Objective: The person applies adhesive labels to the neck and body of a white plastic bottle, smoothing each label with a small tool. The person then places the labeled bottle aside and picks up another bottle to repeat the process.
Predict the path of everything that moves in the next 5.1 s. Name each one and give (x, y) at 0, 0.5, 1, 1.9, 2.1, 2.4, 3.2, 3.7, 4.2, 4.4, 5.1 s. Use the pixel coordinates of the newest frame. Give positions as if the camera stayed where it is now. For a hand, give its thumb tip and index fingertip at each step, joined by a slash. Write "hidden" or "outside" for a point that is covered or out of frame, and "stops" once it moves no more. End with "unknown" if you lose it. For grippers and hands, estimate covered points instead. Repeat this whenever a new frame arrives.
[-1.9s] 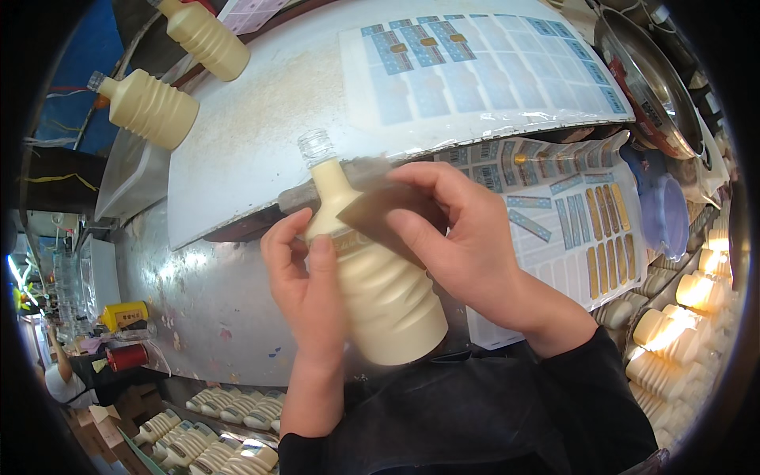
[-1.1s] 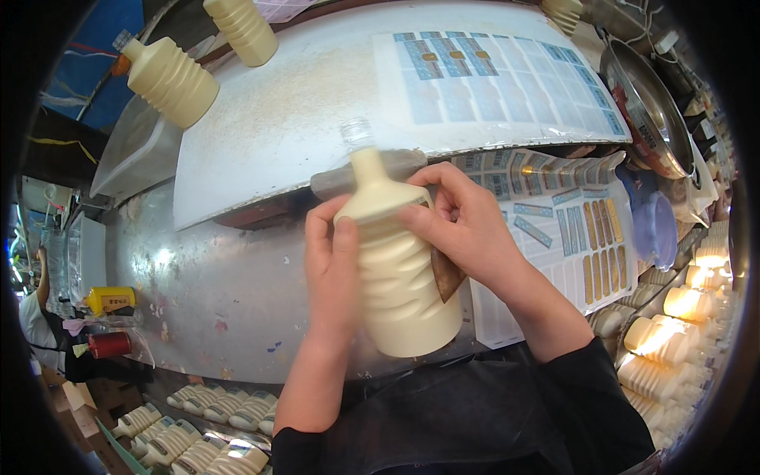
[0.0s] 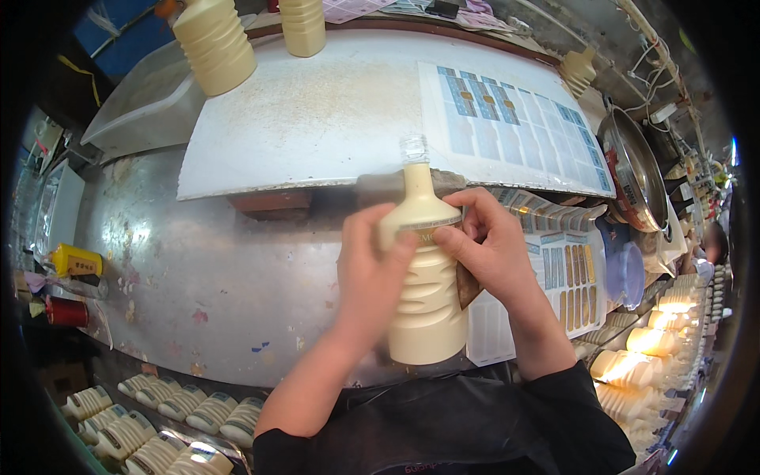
cream ribbed bottle: (424, 271) (420, 272) (421, 268) (420, 270) (420, 271) (416, 270) (422, 276) (416, 286) (423, 271) (417, 270) (417, 269)
brown flat scraper: (467, 286) (463, 292) (460, 292) (463, 284) (488, 210) (420, 239) (425, 190) (402, 176) (439, 187) (467, 187) (468, 173)
left hand: (408, 235)/(389, 211) (375, 221)/(383, 213) (386, 224)/(382, 215) (373, 221)/(379, 216) (373, 221)/(385, 215) (358, 223)/(385, 213) (393, 233)/(388, 213) (371, 228)/(389, 211) (389, 233)/(383, 216) (394, 242)/(380, 216) (428, 288)/(353, 222)
right hand: (438, 234)/(448, 209) (430, 238)/(448, 213) (429, 239)/(448, 213) (451, 224)/(454, 212) (492, 218)/(498, 198) (433, 298)/(417, 268) (439, 200)/(439, 161) (410, 207)/(414, 161) (449, 194)/(448, 156) (474, 192)/(480, 160) (472, 190)/(477, 150)

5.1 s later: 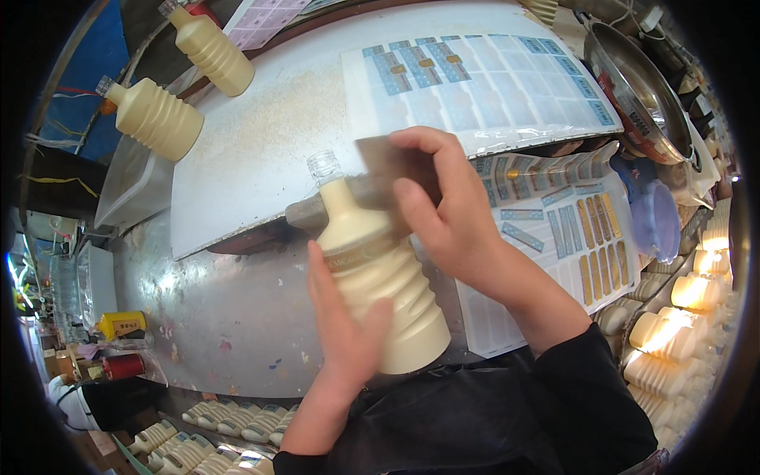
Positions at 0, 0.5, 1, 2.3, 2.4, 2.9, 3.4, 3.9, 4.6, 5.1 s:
brown flat scraper: (392, 170) (383, 189) (373, 192) (379, 204) (378, 205) (373, 211) stops
right hand: (402, 187)/(394, 139) (399, 195)/(392, 152) (387, 199)/(377, 154) (397, 212)/(384, 163) unknown

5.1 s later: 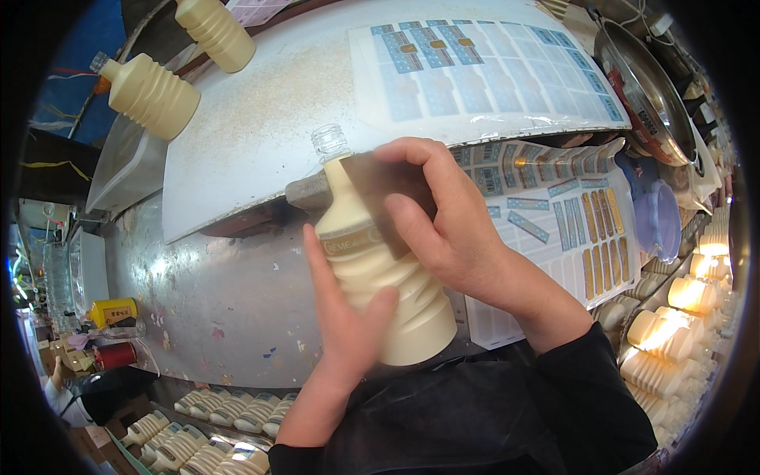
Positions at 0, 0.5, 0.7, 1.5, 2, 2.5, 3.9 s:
brown flat scraper: (378, 192) (377, 191) (377, 191) (377, 193) (342, 191) (397, 185) (409, 160)
left hand: (389, 288)/(307, 229) (394, 284)/(300, 228) (394, 284)/(302, 228) (389, 288)/(305, 229) (393, 285)/(306, 226) (391, 291)/(316, 227) (319, 218)/(357, 208)
right hand: (398, 200)/(384, 150) (395, 201)/(383, 152) (397, 202)/(382, 153) (398, 200)/(383, 154) (363, 215)/(343, 164) (413, 188)/(399, 141) (422, 160)/(414, 124)

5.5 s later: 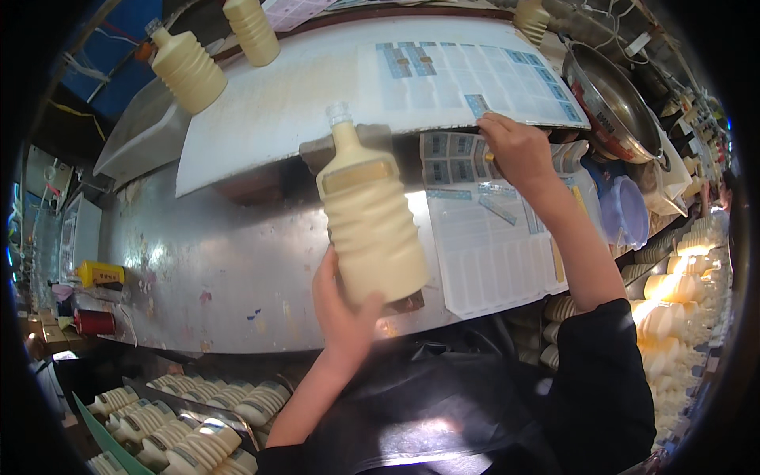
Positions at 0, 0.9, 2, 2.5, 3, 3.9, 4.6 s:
wide blue label with gold emblem: (479, 109) (386, 272) stops
left hand: (375, 293)/(328, 249) (364, 277)/(332, 245) (364, 270)/(332, 239) (362, 270)/(333, 239) (352, 279)/(331, 239) (356, 274)/(333, 238) (383, 297)/(326, 248)
right hand: (490, 133)/(482, 118) (442, 274)/(415, 272) (404, 272)/(406, 238) (400, 273)/(405, 237) (416, 261)/(405, 235) (415, 256)/(406, 239) (417, 259)/(401, 241)

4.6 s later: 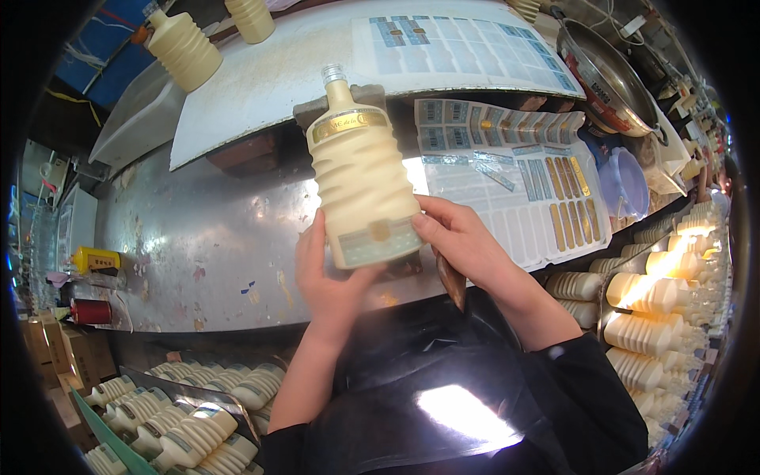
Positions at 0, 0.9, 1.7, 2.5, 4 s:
brown flat scraper: (451, 281) (463, 271) (445, 285) (445, 285) (435, 224)
left hand: (381, 262)/(322, 211) (373, 262)/(324, 215) (347, 244)/(326, 215) stops
right hand: (415, 219)/(398, 203) (441, 192)/(402, 202) (406, 226)/(401, 200) (404, 231)/(403, 201) (439, 222)/(441, 195)

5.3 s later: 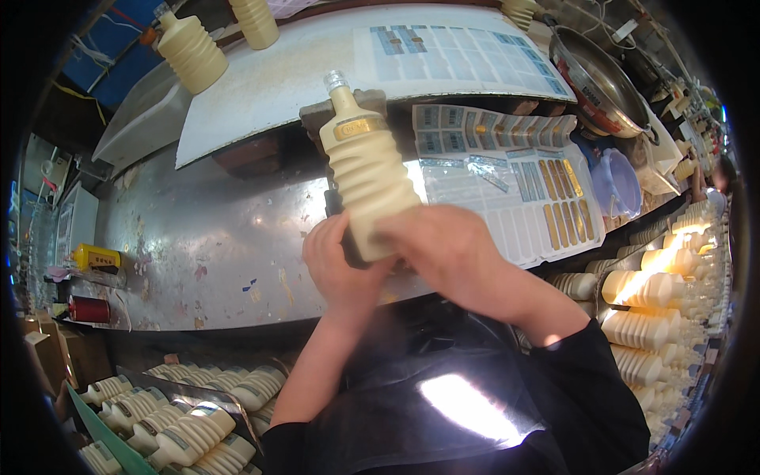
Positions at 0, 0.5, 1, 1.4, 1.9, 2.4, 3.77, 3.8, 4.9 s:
brown flat scraper: (395, 241) (413, 224) (403, 244) (432, 239) (432, 240) (423, 242) (410, 249) (410, 249) hidden
wide blue label with gold emblem: hidden (390, 237) (372, 240) (382, 234) (380, 233) (379, 233) (385, 229) (387, 226) hidden
narrow blue label strip: (489, 177) (489, 177) (489, 177) (489, 177) (489, 177) (489, 177) (489, 177) (489, 177) (476, 233)
left hand: (389, 244)/(348, 213) (383, 251)/(341, 215) (369, 235)/(326, 206) (341, 230)/(326, 204) (351, 233)/(328, 206) (358, 232)/(330, 211) (363, 244)/(331, 206) (363, 244)/(330, 205) (418, 273)/(433, 267)
right hand: (404, 257)/(390, 234) (413, 228)/(415, 210) (410, 245)/(415, 217) (438, 228)/(441, 208) (441, 227)/(442, 211) (429, 231)/(431, 211) (425, 247)/(416, 224) (432, 242)/(422, 220) (470, 288)/(474, 258)

